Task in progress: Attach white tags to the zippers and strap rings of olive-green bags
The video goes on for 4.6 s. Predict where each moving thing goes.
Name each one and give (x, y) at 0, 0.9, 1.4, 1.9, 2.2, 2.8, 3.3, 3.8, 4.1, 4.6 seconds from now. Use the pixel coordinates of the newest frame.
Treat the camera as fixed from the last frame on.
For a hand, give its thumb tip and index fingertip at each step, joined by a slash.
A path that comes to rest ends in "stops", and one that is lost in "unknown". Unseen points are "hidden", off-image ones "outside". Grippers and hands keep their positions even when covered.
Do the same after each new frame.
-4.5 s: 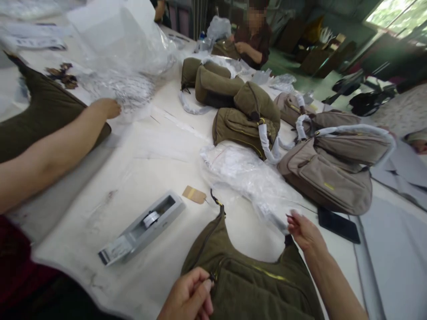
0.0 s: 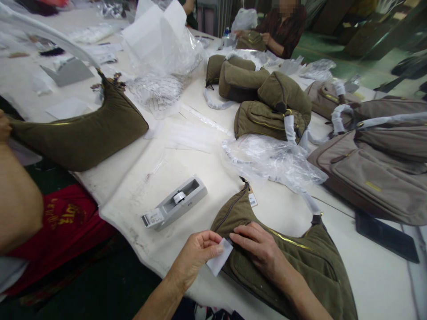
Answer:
olive-green shoulder bag: (287, 264) (233, 199) (229, 201) (276, 222) (273, 231) (276, 232) (275, 239) (276, 240) (279, 240) (283, 243)
small white paper tag: (220, 257) hidden hidden (228, 235) (231, 246) (229, 243) (230, 252) (233, 253) (238, 249) (243, 258)
left hand: (225, 248)/(221, 244) (129, 146)/(143, 151) (128, 161)/(152, 174) (232, 224)/(227, 226) (234, 230)/(229, 232) (234, 225)/(230, 226) (232, 234)/(232, 236) (232, 233)/(235, 242) (235, 231)/(237, 237) (239, 241)/(240, 234)

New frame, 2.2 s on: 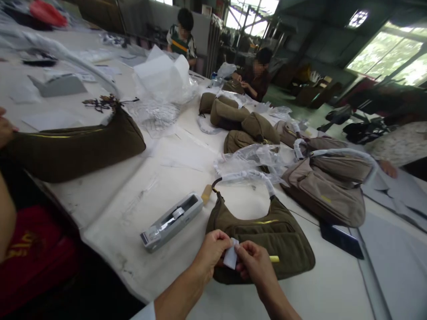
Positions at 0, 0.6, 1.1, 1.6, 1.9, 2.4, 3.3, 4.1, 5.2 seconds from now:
olive-green shoulder bag: (262, 242) (262, 237) (262, 241) (263, 243) (264, 242) (268, 246) (273, 247) (274, 245) (276, 246)
small white paper tag: (231, 254) (229, 252) (230, 261) (233, 262) (236, 257) (241, 266) (243, 263) (244, 262) (246, 256)
left hand: (232, 239)/(228, 242) (232, 235)/(229, 236) (230, 244)/(230, 246) (231, 243)/(234, 251) (232, 241)/(234, 246) (236, 251)/(237, 244) (241, 250)/(242, 253) (245, 248)/(243, 255) (248, 252)/(245, 253)
right hand: (234, 242)/(237, 253) (233, 234)/(235, 247) (233, 243)/(236, 256) (237, 244)/(241, 258) (238, 240)/(242, 255) (241, 248)/(241, 260) (245, 248)/(245, 260) (248, 256)/(244, 258) (248, 261)/(243, 252)

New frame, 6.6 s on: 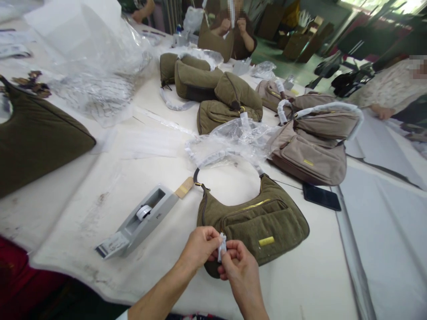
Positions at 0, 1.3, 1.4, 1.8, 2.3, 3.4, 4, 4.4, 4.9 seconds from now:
small white paper tag: (222, 246) (221, 245) (220, 246) (220, 245) (221, 244) (224, 238) (223, 238) (223, 242) (223, 247)
right hand: (221, 249)/(222, 250) (223, 239)/(224, 246) (222, 241)/(224, 245) (221, 243)/(223, 247) (221, 248)/(218, 239) (224, 253)/(223, 237) (223, 252)/(221, 242) (224, 251)/(227, 238) (225, 250)/(231, 242)

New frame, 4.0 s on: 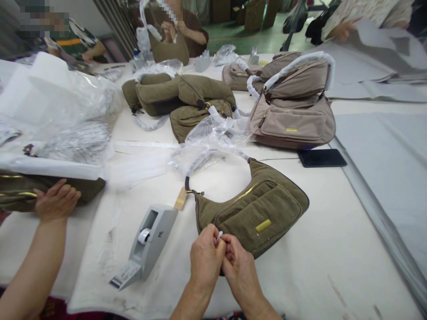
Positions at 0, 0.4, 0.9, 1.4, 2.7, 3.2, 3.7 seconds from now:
small white paper tag: (220, 236) (219, 240) (218, 245) (211, 239) (209, 240) (216, 247) (213, 244)
left hand: (217, 241)/(218, 243) (219, 242)/(225, 245) (219, 233)/(219, 239) (215, 235)/(217, 242) (216, 235)/(214, 236) (218, 233)/(216, 238) (222, 237)/(213, 236)
right hand: (221, 250)/(217, 241) (221, 249)/(222, 236) (219, 248)/(227, 238) (217, 235)/(213, 235) (219, 238)/(217, 239) (232, 246)/(222, 245) (220, 239)/(221, 238)

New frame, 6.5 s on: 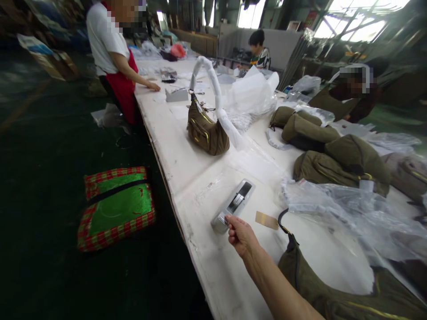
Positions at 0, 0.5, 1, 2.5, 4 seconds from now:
olive-green shoulder bag: hidden hidden outside (364, 319) outside
piece of clear tape: (225, 220) (216, 229) (283, 259) outside hidden
right hand: (226, 215)/(230, 219) (216, 226)/(220, 235) (285, 274)/(288, 281) outside outside

